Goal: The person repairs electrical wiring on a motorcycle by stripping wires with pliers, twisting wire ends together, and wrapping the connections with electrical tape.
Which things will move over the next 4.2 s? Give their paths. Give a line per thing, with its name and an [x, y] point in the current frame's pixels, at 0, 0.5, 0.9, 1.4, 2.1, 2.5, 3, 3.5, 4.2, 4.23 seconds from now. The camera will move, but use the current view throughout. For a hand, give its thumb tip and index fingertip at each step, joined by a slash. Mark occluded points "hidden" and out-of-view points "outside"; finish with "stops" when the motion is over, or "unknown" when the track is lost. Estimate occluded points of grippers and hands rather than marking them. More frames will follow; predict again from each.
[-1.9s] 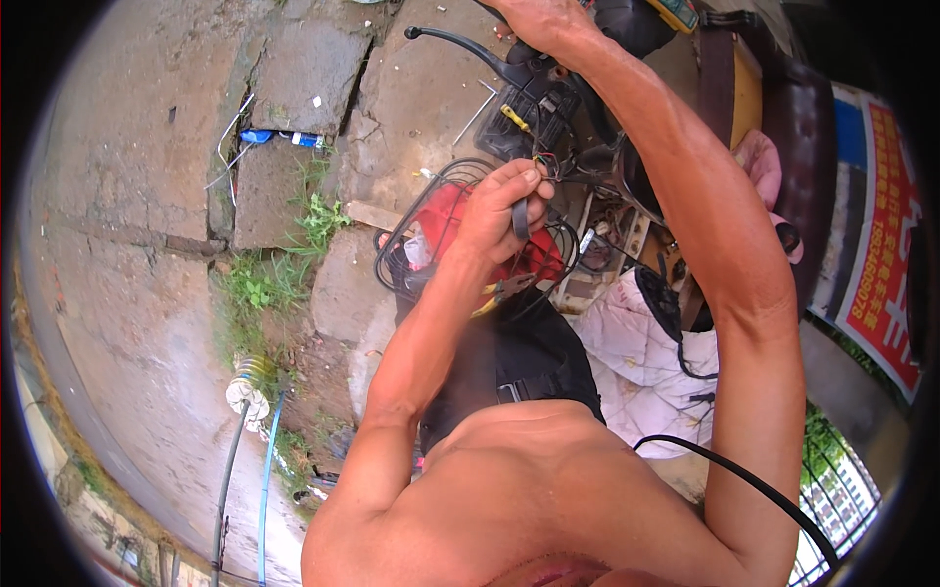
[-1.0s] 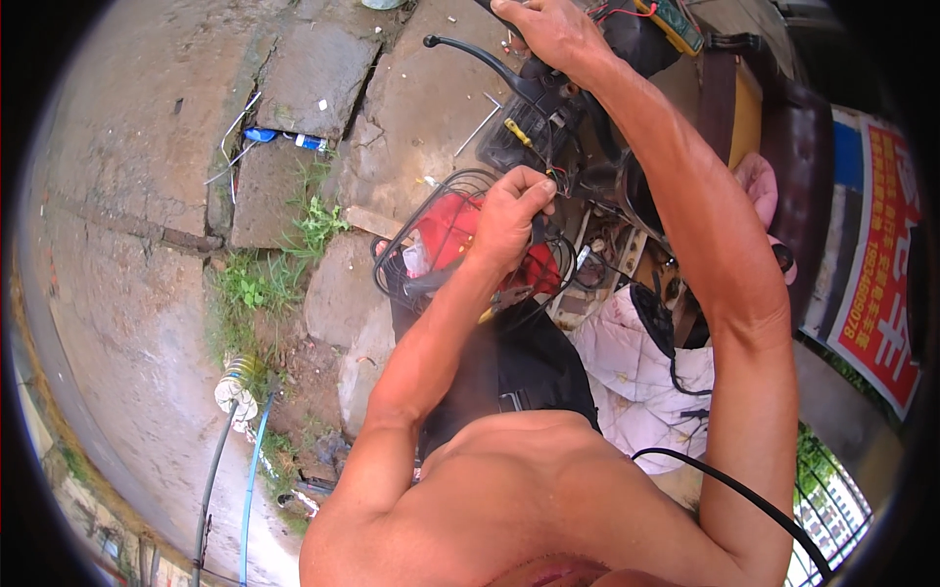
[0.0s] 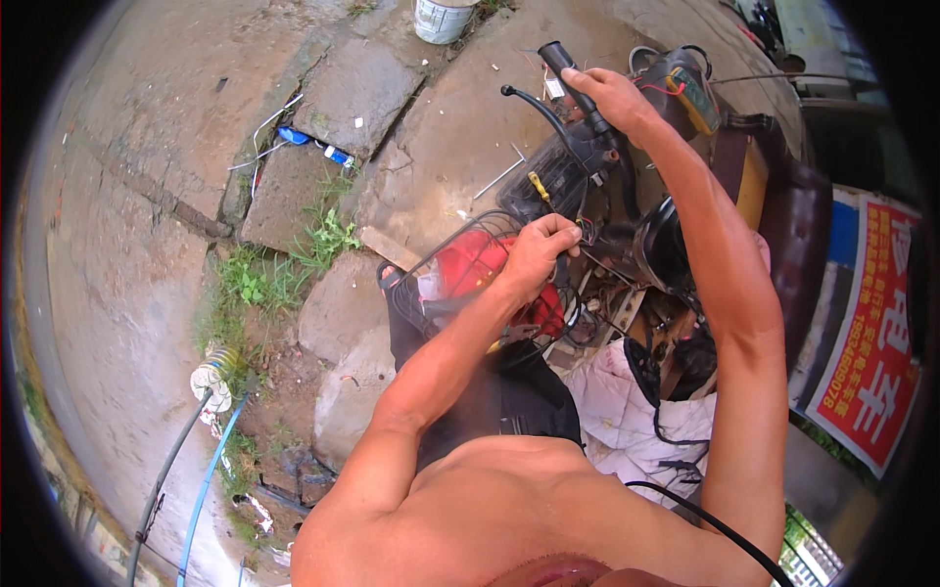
black electric scooter with handlebar and wire basket: [614, 194] [611, 193] [618, 193] [617, 190] [626, 175] [629, 179] [616, 182] [594, 193] stops
left hand: [577, 229]/[577, 235] [578, 230]/[579, 236] [580, 230]/[580, 234] [584, 228]/[585, 235] [601, 240]/[602, 247] [595, 237]/[597, 247] [588, 233]/[587, 241] [581, 222]/[582, 230] [587, 236]/[583, 243] [586, 235]/[583, 243]
right hand: [565, 72]/[566, 91] [567, 78]/[580, 93] [564, 85]/[595, 82] [566, 82]/[587, 87] [587, 88]/[599, 95] [583, 94]/[608, 90] [587, 81]/[597, 96] [578, 72]/[595, 85] [580, 95]/[605, 80] [579, 92]/[605, 81]

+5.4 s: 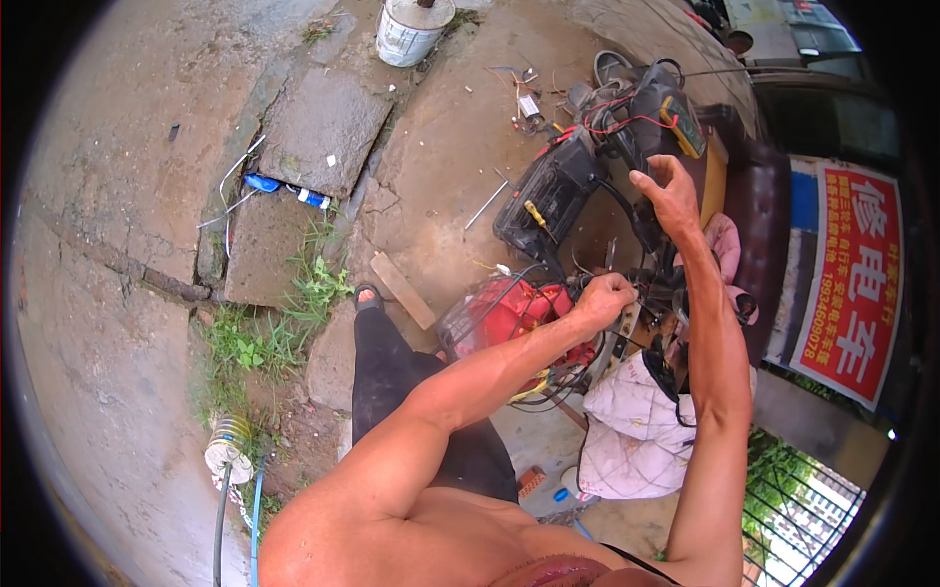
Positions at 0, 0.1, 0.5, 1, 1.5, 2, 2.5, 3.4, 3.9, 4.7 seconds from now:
black electric scooter with handlebar and wire basket: [640, 235] [644, 237] [641, 254] [641, 254] [641, 254] [644, 255] [630, 271] stops
roll of black electrical tape: hidden hidden hidden [606, 317] [609, 369] hidden hidden hidden hidden hidden
left hand: [634, 292]/[631, 299] [634, 293]/[631, 300] [630, 291]/[627, 296] [628, 291]/[620, 293] [631, 389]/[641, 360] [631, 174]/[651, 159] [630, 249]/[647, 218] [660, 246]/[619, 249] [633, 271]/[649, 244] [641, 277]/[630, 254]
right hand: [634, 173]/[647, 165] [639, 170]/[643, 169] [679, 176]/[671, 167] [620, 317]/[611, 314] [615, 331]/[607, 335] [715, 334]/[696, 335] [724, 296]/[710, 303] [723, 289]/[709, 299] stops

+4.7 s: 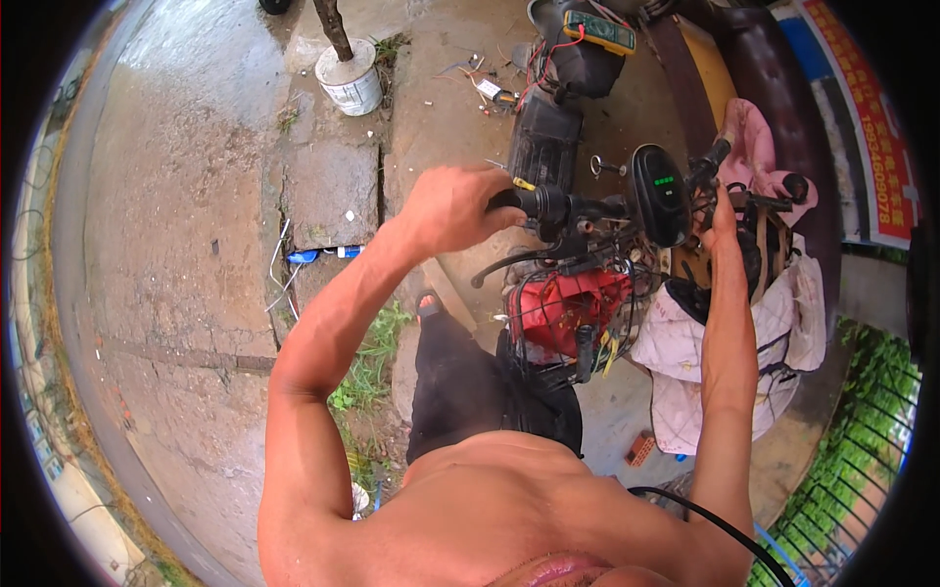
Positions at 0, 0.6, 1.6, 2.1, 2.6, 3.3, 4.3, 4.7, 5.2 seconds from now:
left hand: [517, 222]/[500, 205] [510, 218]/[511, 195] [519, 231]/[511, 198] [497, 227]/[502, 186] [495, 226]/[497, 188] [501, 199]/[491, 217] [497, 203]/[487, 205] [505, 227]/[495, 204] [518, 221]/[505, 208]

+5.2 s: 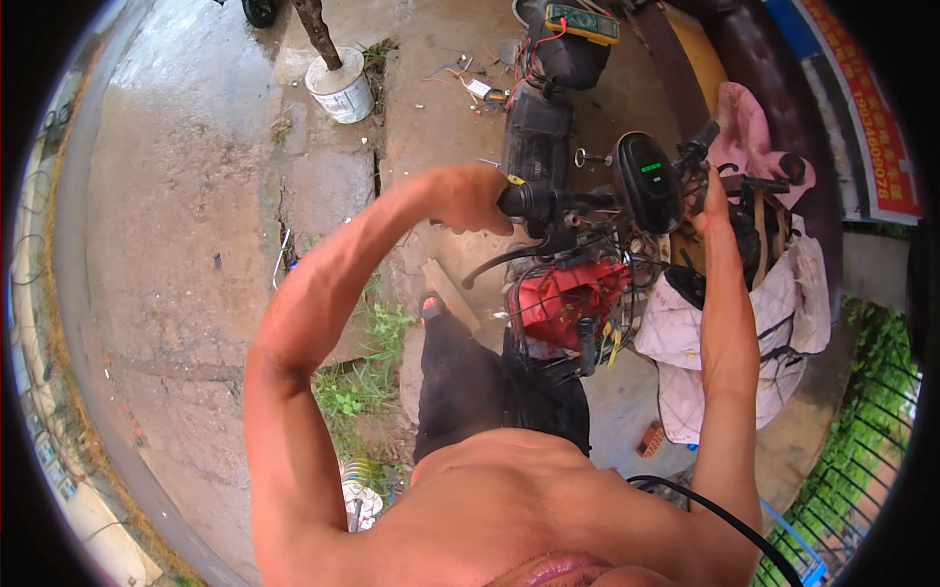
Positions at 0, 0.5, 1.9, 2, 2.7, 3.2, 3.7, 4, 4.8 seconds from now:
left hand: [504, 218]/[491, 206] [496, 216]/[494, 203] [499, 205]/[498, 193] [504, 212]/[499, 194] [486, 213]/[489, 190] [480, 224]/[472, 200] [447, 208]/[449, 199] [453, 222]/[447, 194] [453, 210]/[451, 198]

